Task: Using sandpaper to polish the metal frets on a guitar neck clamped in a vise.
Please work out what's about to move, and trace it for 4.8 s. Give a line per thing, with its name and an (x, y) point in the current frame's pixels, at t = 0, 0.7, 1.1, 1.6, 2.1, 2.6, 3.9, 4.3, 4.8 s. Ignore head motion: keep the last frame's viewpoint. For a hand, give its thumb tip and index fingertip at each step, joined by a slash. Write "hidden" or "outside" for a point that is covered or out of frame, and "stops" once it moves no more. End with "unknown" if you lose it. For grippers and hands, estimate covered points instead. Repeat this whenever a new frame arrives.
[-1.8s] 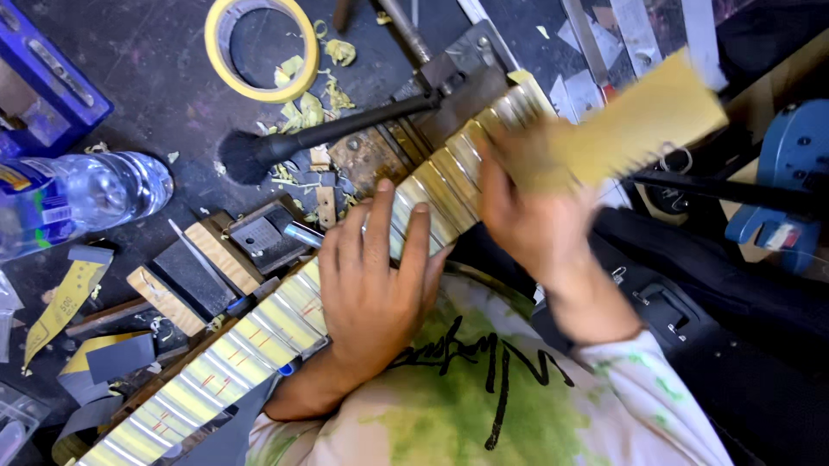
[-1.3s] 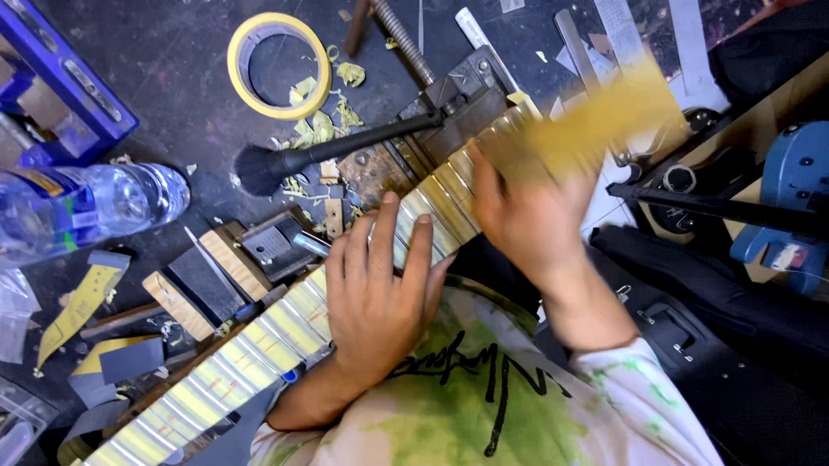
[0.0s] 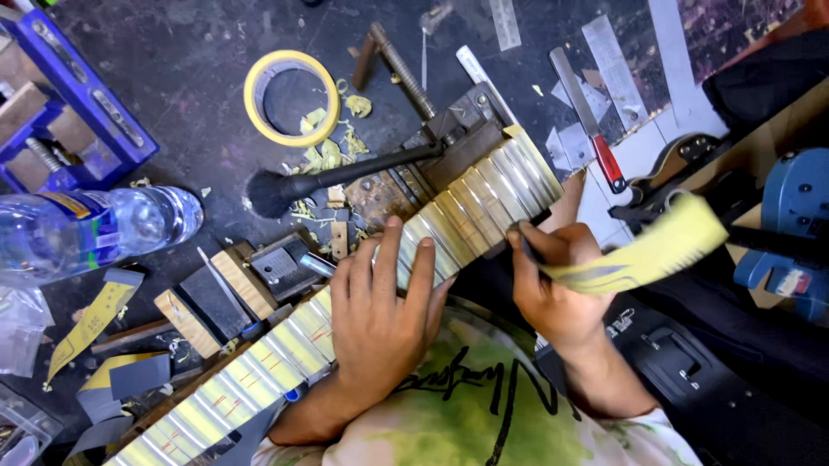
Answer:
long yellow-backed sandpaper strip: (637, 263) (672, 310) (687, 282) (653, 254) (630, 233) (643, 250) (644, 212) (522, 109) (622, 167)
right hand: (511, 232)/(526, 222) (555, 266)/(560, 262) (526, 228)/(536, 229) (514, 224)/(527, 228) (511, 232)/(528, 227) (508, 219)/(521, 214) (499, 208)/(513, 206) (486, 168)/(498, 187) (484, 194)/(496, 190)

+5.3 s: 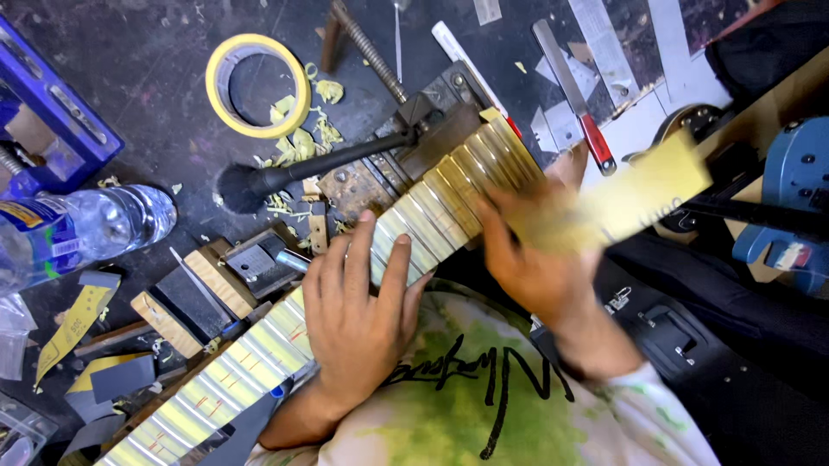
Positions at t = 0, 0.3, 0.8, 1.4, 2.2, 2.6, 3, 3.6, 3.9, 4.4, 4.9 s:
long yellow-backed sandpaper strip: (611, 205) (492, 72) (456, 22) (498, 70) (545, 84) (618, 199) (645, 245) (626, 242) (522, 95) (595, 122) (638, 294)
right hand: (473, 200)/(490, 186) (460, 149)/(455, 167) (448, 135)/(443, 126) (448, 143)/(449, 143) (456, 164)/(473, 163) (477, 196)/(487, 185) (518, 242)/(526, 240) (498, 210)/(503, 213) (449, 157)/(458, 147) (463, 172)/(468, 173) (533, 280)/(536, 280)

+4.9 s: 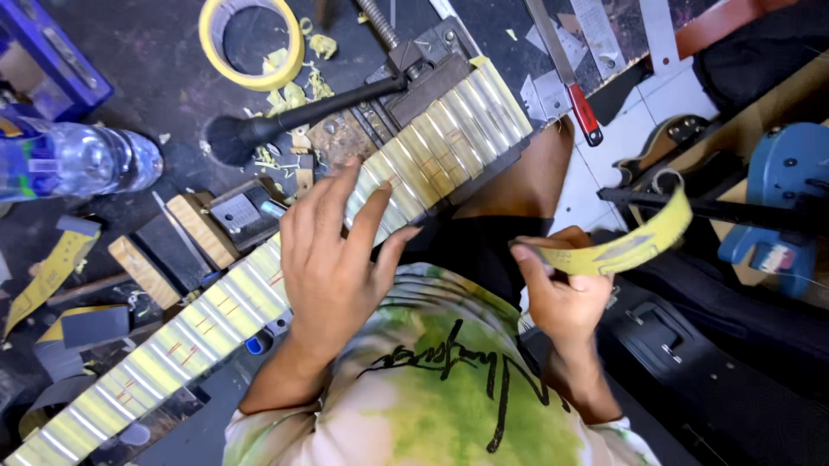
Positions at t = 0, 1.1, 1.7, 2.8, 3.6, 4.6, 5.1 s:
long yellow-backed sandpaper strip: (622, 252) (576, 223) (534, 206) (549, 189) (556, 205) (515, 183) (535, 185)
left hand: (421, 229)/(386, 194) (490, 284)/(476, 245) (479, 269)/(469, 246) (488, 264)/(492, 261) (472, 284)/(481, 284) (479, 290)/(476, 274) (479, 293)/(479, 272)
right hand: (519, 242)/(522, 241) (499, 246)/(493, 241) (505, 260)/(482, 229) (533, 278)/(512, 262) (505, 280)/(493, 253) (508, 292)/(499, 279) (523, 327)/(505, 286)

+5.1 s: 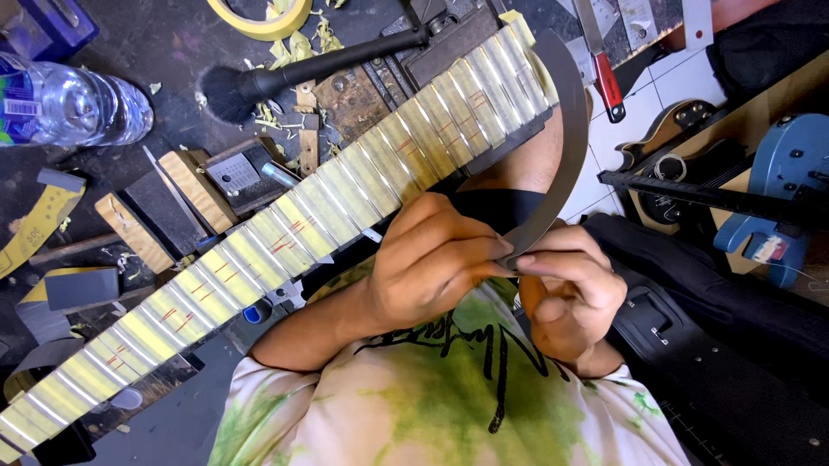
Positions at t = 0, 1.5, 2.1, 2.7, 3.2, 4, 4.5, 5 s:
long yellow-backed sandpaper strip: (570, 155) (589, 377) (588, 334) (658, 199) (626, 189) (619, 169) (623, 201) (620, 218)
left hand: (505, 268)/(505, 246) (473, 273)/(481, 274) (454, 280)/(452, 269) (396, 203)/(388, 201) (407, 200)/(398, 196) (427, 183)/(402, 145) stops
right hand: (544, 306)/(524, 263) (505, 261)/(500, 266) (468, 281)/(460, 260) (498, 173)/(512, 157) (496, 154)/(503, 147) (485, 145)/(501, 131) (488, 151)/(502, 143) (494, 165)/(508, 148)

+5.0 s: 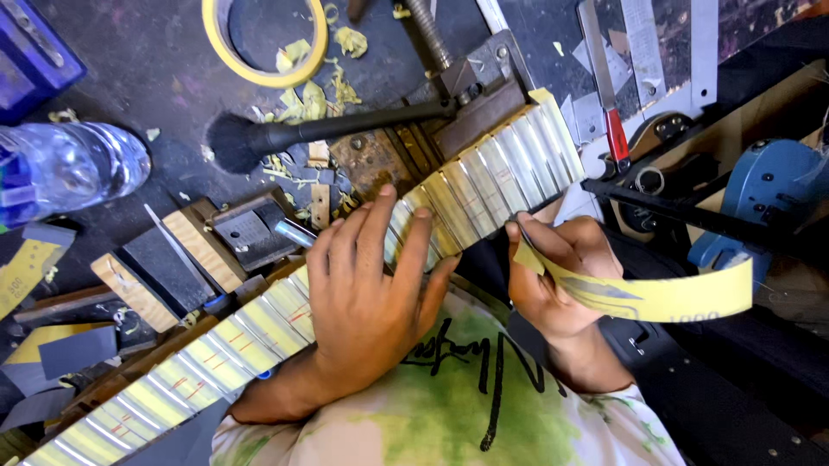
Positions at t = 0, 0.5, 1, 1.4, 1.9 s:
long yellow-backed sandpaper strip: (635, 296) (639, 296) (627, 306) (629, 205) (622, 208)
right hand: (509, 226)/(526, 214) (508, 226)/(526, 212) (508, 224)/(520, 213) (494, 207)/(508, 190) (492, 204)/(504, 191)

